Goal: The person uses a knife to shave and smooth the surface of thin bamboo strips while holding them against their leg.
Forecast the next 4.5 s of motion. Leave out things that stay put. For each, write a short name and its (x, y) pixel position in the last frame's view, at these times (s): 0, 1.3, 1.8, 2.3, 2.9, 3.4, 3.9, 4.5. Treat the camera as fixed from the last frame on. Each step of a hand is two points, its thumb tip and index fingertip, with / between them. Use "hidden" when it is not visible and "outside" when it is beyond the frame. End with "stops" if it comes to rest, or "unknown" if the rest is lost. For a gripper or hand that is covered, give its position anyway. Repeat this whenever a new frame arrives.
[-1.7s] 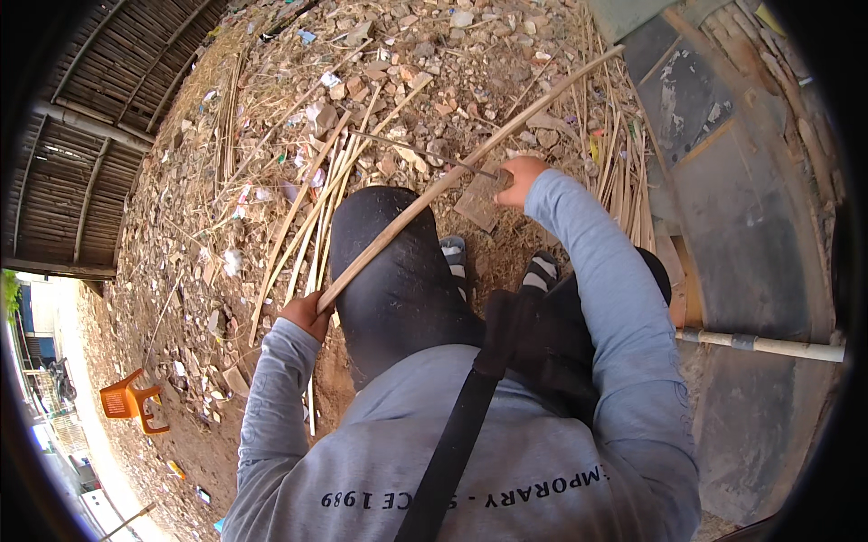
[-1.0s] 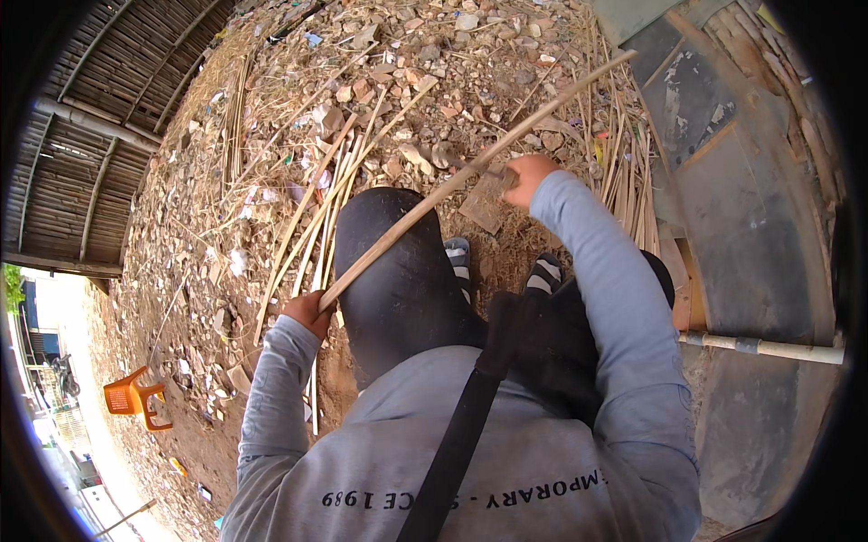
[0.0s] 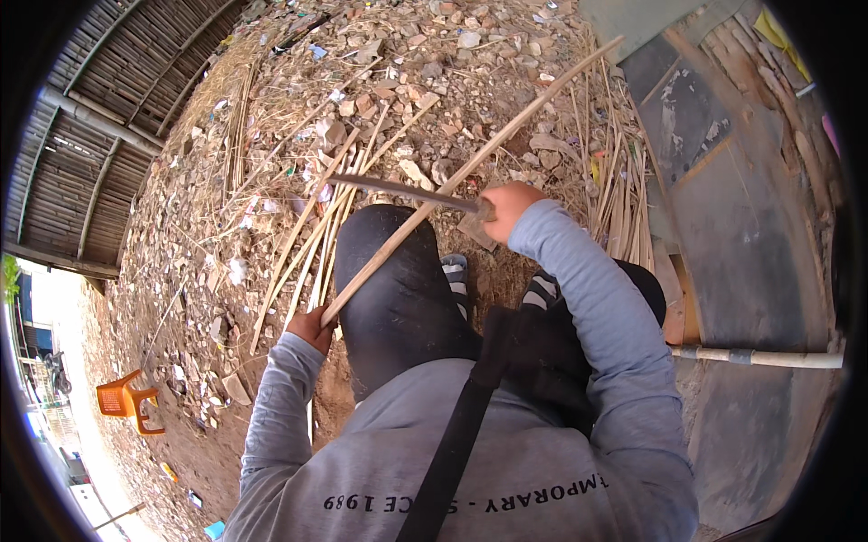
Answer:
long-bladed knife: (418, 194) (542, 108) (533, 101) (425, 205) (471, 158) (418, 209) (466, 160) (550, 103)
thin bamboo strip: (448, 188) (420, 239) (452, 221) (434, 214) (438, 215) (432, 220) (432, 220) (310, 203)
left hand: (335, 320)/(328, 316) (320, 348)/(322, 350) (339, 326)/(326, 319) (342, 325)/(328, 335) (341, 316)/(326, 326) (340, 321)/(325, 331) (343, 315)/(327, 325) (264, 332)/(248, 322)
right hand: (486, 228)/(488, 212) (522, 157)/(518, 157) (515, 159)/(513, 157) (496, 217)/(503, 203) (514, 198)/(523, 185) (496, 225)/(500, 213) (514, 203)/(515, 194) (555, 155)/(567, 146)

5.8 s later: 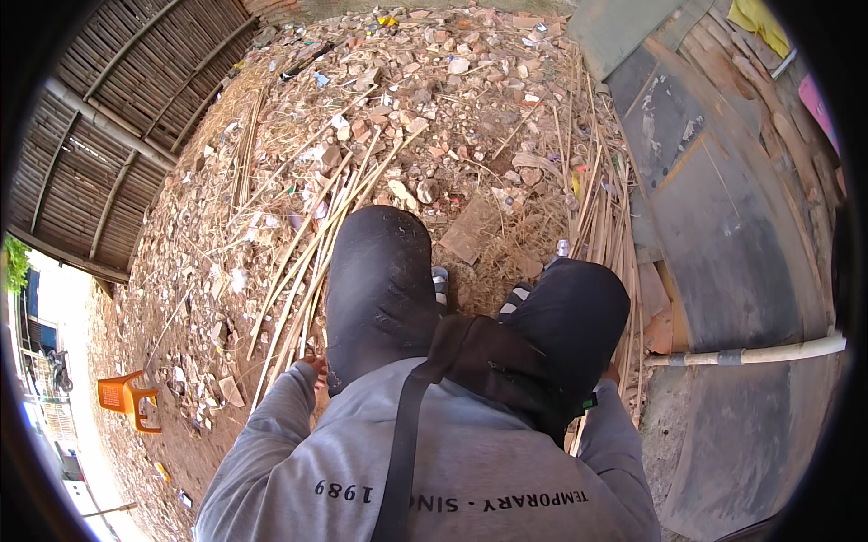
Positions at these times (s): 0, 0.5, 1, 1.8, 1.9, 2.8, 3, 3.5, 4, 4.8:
long-bladed knife: hidden hidden (604, 344) (609, 352) (610, 353) (628, 354) (641, 365) (670, 401) (738, 430) (765, 144)
thin bamboo strip: hidden hidden hidden hidden hidden hidden (633, 316) (651, 315) (667, 281) (404, 190)
left hand: (323, 355)/(323, 363) (323, 357)/(324, 366) (315, 360)/(316, 368) (311, 357)/(311, 363) (312, 356)/(312, 362) (318, 355)/(318, 360) (321, 347)/(321, 352) (288, 225)/(290, 226) (499, 171)/(504, 126) (298, 205)/(290, 203)
right hand: (595, 364)/(601, 364) (585, 379)/(595, 374) (598, 379)/(607, 376) (600, 390)/(611, 384) (602, 392)/(613, 387) (619, 395)/(630, 387) (632, 410)/(644, 402) (656, 452)/(665, 444) (690, 491)/(698, 485) (762, 212)/(776, 192)

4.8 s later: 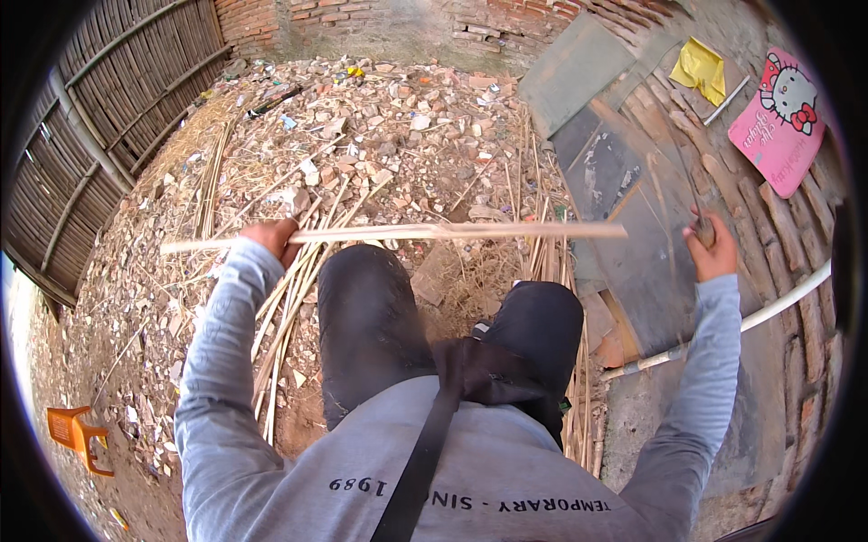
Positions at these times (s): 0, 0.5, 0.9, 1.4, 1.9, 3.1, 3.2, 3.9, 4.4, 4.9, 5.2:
long-bladed knife: (689, 183) (405, 232) (393, 248) (440, 212) (422, 229) (403, 249) (403, 251) (409, 241) (439, 220) (427, 217) (422, 231)
thin bamboo strip: (400, 232) (368, 258) (370, 276) (376, 277) (376, 286) (378, 284) (378, 284) (376, 285) (381, 281) stops
left hand: (300, 239)/(290, 236) (316, 337)/(302, 353) (310, 341)/(294, 353) (306, 337)/(291, 342) (313, 340)/(292, 347) (317, 327)/(298, 335) (318, 326)/(299, 334) (318, 328)/(296, 336) (323, 326)/(303, 334) (326, 327)/(304, 339) (320, 334)/(307, 346)
right hand: (688, 231)/(698, 215) (461, 255)/(468, 241) (448, 267)/(453, 255) (466, 250)/(474, 245) (463, 263)/(468, 252) (456, 276)/(462, 262) (456, 277)/(462, 263) (463, 273)/(465, 262) (471, 262)/(478, 255) stops

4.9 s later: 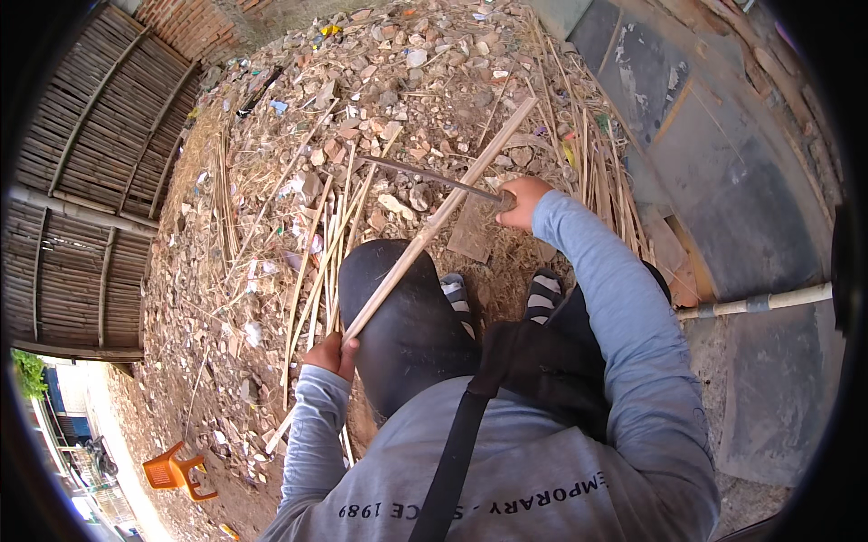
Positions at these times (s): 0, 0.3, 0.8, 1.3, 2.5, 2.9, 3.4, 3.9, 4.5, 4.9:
long-bladed knife: (439, 179) (437, 199) (427, 210) (424, 199) (422, 207) (431, 183) (420, 202) (441, 198) (418, 210) (399, 235)
thin bamboo strip: (404, 263) (400, 263) (397, 272) (404, 272) (401, 280) (399, 280) (397, 277) (398, 280) (395, 277) (394, 271)
right hand: (497, 221)/(503, 206) (500, 225)/(505, 209) (495, 232)/(495, 213) (490, 235)/(495, 213) (490, 238)/(495, 224) (493, 226)/(498, 216) (492, 230)/(496, 221) (494, 232)/(497, 216) (492, 231)/(497, 219) (476, 243)/(479, 227)

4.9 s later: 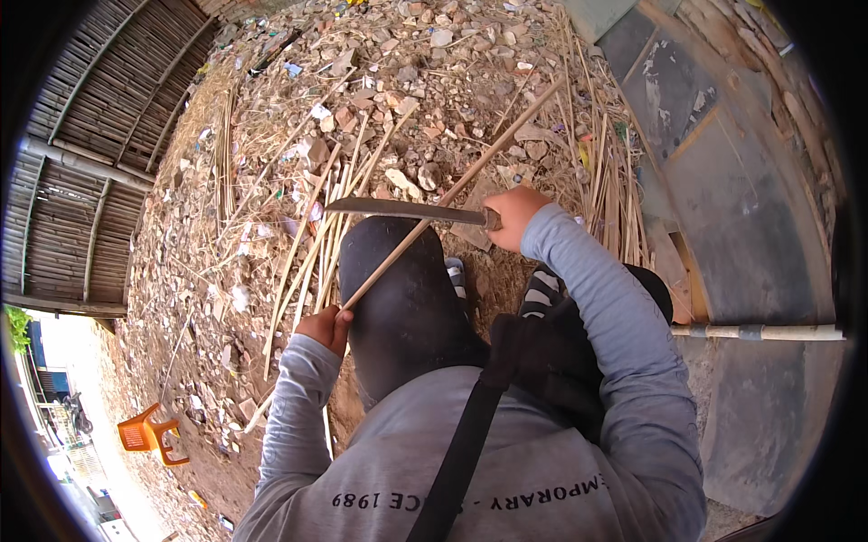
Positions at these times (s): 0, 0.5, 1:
long-bladed knife: (414, 210) (434, 178) (436, 172)
left hand: (349, 309)/(340, 319) (342, 319)/(341, 339) (348, 322)/(344, 343)
right hand: (493, 230)/(497, 214) (501, 222)/(507, 199) (500, 216)/(503, 196)

